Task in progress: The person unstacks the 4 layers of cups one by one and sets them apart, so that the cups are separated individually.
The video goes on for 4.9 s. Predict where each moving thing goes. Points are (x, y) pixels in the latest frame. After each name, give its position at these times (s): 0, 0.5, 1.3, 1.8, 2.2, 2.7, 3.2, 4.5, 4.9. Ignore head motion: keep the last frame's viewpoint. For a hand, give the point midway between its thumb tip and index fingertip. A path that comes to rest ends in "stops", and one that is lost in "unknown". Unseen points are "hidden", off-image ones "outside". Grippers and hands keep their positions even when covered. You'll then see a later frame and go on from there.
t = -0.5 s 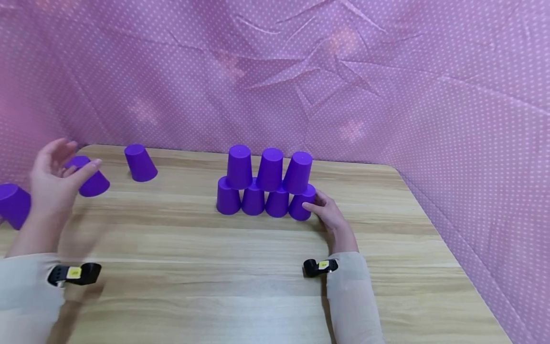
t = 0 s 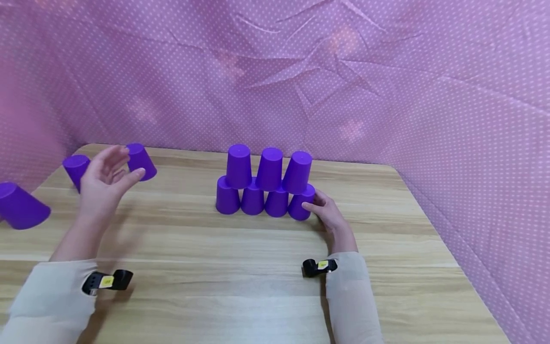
purple plastic cup: (239, 166) (239, 166) (239, 166) (239, 166) (240, 166) (243, 166) (231, 157) (192, 145) (191, 152)
left hand: (129, 159) (176, 166) (218, 160) (231, 159) (233, 160) (236, 159) (223, 151) (186, 140) (185, 147)

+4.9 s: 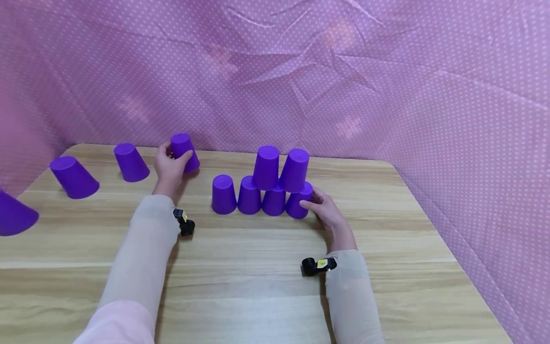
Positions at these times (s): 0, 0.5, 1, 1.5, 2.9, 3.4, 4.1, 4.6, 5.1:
left hand: (178, 147) (183, 151) (182, 153) (180, 151) (196, 131) (226, 139) (258, 151) (265, 157) (263, 158)

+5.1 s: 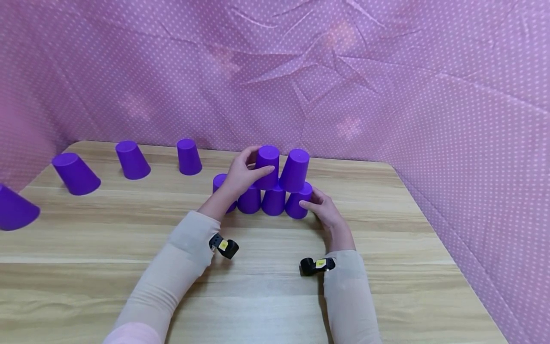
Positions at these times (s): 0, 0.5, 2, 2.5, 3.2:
purple plastic cup: (266, 167) (266, 165) (219, 178) (182, 185) (102, 207)
left hand: (264, 158) (262, 155) (212, 166) (174, 176) (86, 200)

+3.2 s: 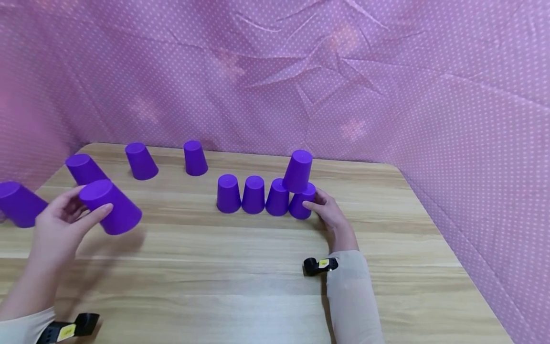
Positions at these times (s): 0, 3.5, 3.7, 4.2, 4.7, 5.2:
purple plastic cup: (112, 206) hidden (3, 264) stops

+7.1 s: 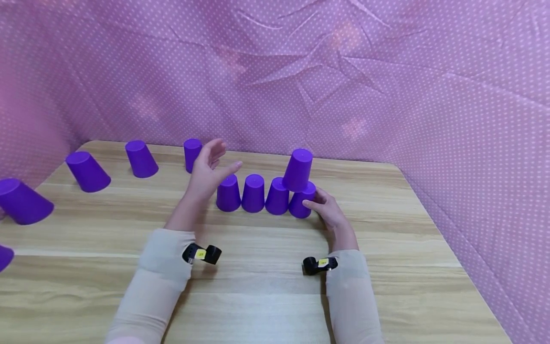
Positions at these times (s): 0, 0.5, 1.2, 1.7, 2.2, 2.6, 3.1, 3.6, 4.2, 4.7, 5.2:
purple plastic cup: (298, 169) (298, 169) (298, 169) (298, 169) (296, 167) (287, 165) (261, 161) (224, 160) (172, 173) (117, 182) (77, 193)
left hand: (228, 152) (260, 159) (291, 160) (294, 161) (292, 160) (282, 158) (254, 154) (217, 153) (165, 165) (108, 176) (66, 187)

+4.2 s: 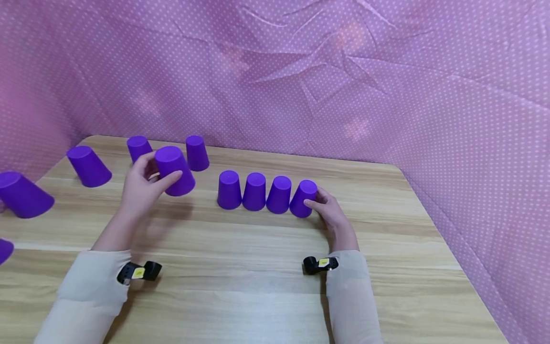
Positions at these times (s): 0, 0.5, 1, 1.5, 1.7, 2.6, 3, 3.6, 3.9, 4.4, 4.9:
purple plastic cup: (175, 171) (117, 181) (74, 191) (67, 197) (66, 199) (60, 203) stops
left hand: (168, 162) (107, 174) (62, 186) (57, 191) (56, 192) (49, 194) (47, 195) (46, 191) (41, 184) (43, 165) (87, 153)

